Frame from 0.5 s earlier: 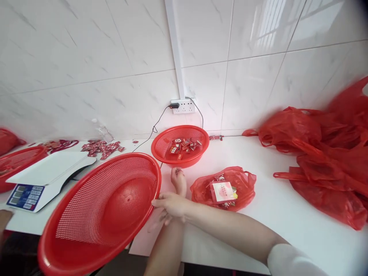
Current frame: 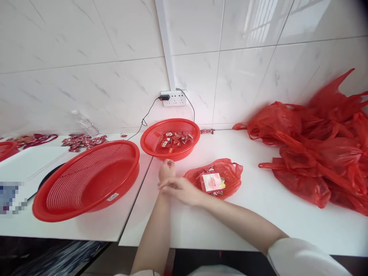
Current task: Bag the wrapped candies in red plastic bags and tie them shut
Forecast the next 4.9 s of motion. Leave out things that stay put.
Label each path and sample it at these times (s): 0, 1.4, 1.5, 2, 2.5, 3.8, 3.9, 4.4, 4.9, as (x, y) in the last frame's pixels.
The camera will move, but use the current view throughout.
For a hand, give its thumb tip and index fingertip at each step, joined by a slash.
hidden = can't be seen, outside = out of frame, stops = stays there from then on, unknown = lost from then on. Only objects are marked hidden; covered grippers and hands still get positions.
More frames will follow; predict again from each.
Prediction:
red plastic bag: (214, 179) (207, 164) (207, 164) (211, 166) (213, 163) (203, 158) (203, 158) (206, 160) (209, 173)
small wrapped candy: hidden hidden hidden (225, 144) (209, 149) hidden hidden hidden hidden
right hand: (164, 188)/(160, 189) (214, 204)/(208, 200) (218, 204)/(208, 204) (223, 143)/(226, 143) (210, 144)/(210, 145) (214, 148)/(209, 143) (213, 150)/(207, 145) (216, 148)/(210, 150) (220, 159)/(215, 162)

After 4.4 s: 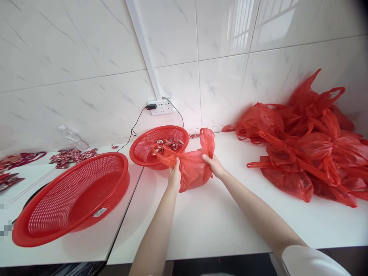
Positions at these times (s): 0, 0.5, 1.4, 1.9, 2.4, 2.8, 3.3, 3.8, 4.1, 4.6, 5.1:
red plastic bag: (194, 166) (198, 179) (200, 184) (197, 194) (202, 196) (200, 190) (204, 182) (199, 192) (198, 191) (196, 194) (193, 189)
left hand: (178, 157)/(178, 154) (184, 165)/(194, 164) (194, 172)/(193, 176) unknown
right hand: (201, 154)/(197, 156) (207, 164)/(204, 167) (208, 173)/(208, 177) (198, 188)/(195, 184) (203, 174)/(214, 179) (218, 162)/(217, 170) (214, 163)/(218, 172) (212, 184)/(200, 165) (210, 184)/(199, 168) (205, 186)/(204, 185) (199, 180)/(199, 182)

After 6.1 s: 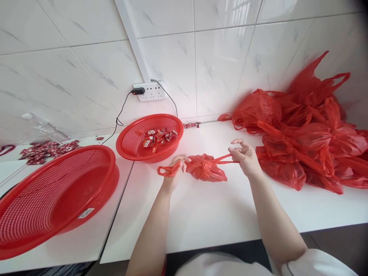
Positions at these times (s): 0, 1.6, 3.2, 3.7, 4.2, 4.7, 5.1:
red plastic bag: (205, 168) (337, 129) hidden hidden hidden hidden hidden
red plastic bag stuffed with spare bags: (256, 110) (256, 110) (199, 154) (198, 150) (213, 142) (245, 121) (245, 121)
red plastic bag: hidden hidden (207, 135) (222, 116) (165, 153) (192, 163) (204, 169)
left hand: (182, 163)/(186, 172) (193, 163)/(193, 166) (203, 171)/(189, 153) (184, 162)/(183, 150) (163, 159)/(168, 153) unknown
right hand: (229, 149)/(231, 146) (330, 107)/(332, 108) (201, 151)/(202, 155) (225, 143)/(217, 139) (196, 157)/(193, 153) (208, 142)/(211, 143) (206, 145)/(209, 147)

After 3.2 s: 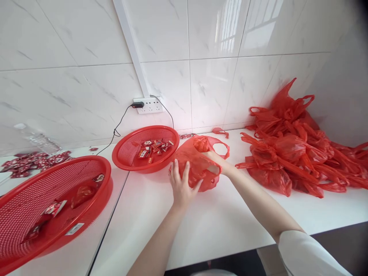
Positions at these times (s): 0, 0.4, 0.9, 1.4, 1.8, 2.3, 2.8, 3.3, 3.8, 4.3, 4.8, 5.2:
red plastic colander basket: (146, 148) (146, 148) (146, 148) (146, 148) (146, 148) (146, 148) (146, 148) (146, 148) (146, 148) (151, 149) (168, 131) (187, 134)
red plastic bag stuffed with spare bags: (195, 163) (195, 159) (208, 152) (233, 132) stops
red plastic bag: (202, 145) (213, 128) (164, 161) (189, 170) (200, 175) (197, 172) (195, 178) (194, 184) (191, 190) (192, 184) stops
bunch of wrapped candies: (155, 149) (155, 149) (155, 149) (155, 149) (155, 149) (155, 149) (155, 149) (155, 149) (155, 149) (160, 146) (173, 149) (184, 156)
left hand: (199, 179)/(186, 162) (181, 171)/(180, 160) (160, 168)/(166, 162) unknown
right hand: (197, 160)/(198, 164) (218, 151)/(210, 148) (193, 166)/(190, 162) (203, 151)/(206, 152) (201, 154)/(205, 156) (224, 143)/(225, 143) unknown

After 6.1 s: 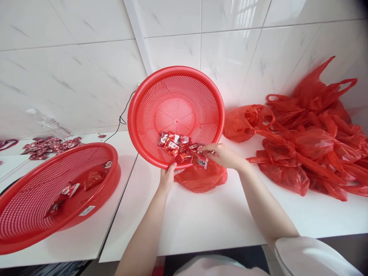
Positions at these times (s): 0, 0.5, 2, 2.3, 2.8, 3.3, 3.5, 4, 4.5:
red plastic colander basket: (176, 118) (187, 123) (190, 119) (193, 123) (179, 124) (159, 117) (155, 116) (163, 116) (199, 125)
bunch of wrapped candies: (181, 148) (183, 150) (186, 146) (188, 152) (186, 157) (202, 161) (201, 164) (201, 172) (201, 172)
left hand: (176, 161)/(171, 153) (181, 163)/(178, 155) (184, 165)/(181, 155) (185, 166)/(183, 157) (175, 162)/(173, 155) (166, 159)/(159, 151) (164, 159)/(156, 150) (171, 160)/(164, 150) (190, 166)/(188, 156)
right hand: (212, 153)/(197, 152) (195, 169)/(188, 158) (191, 159)/(190, 140) (187, 170)/(186, 152) (204, 163)/(187, 164) (204, 157)/(193, 150) (204, 158)/(194, 153) (205, 148)/(199, 145) (190, 169)/(183, 156)

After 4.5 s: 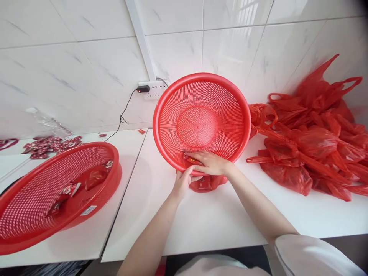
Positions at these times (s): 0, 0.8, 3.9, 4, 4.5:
red plastic colander basket: (201, 124) (179, 113) (35, 220) stops
red plastic bag: (206, 182) (206, 182) (203, 174) (199, 174) (204, 159)
bunch of wrapped candies: (202, 182) (202, 169) (209, 170) (209, 170) (204, 173)
left hand: (192, 165)/(190, 156) (173, 158)/(171, 152) unknown
right hand: (192, 169)/(185, 155) (200, 158)/(195, 155) (178, 172)/(173, 166) (204, 158)/(203, 148) (244, 117)/(247, 103)

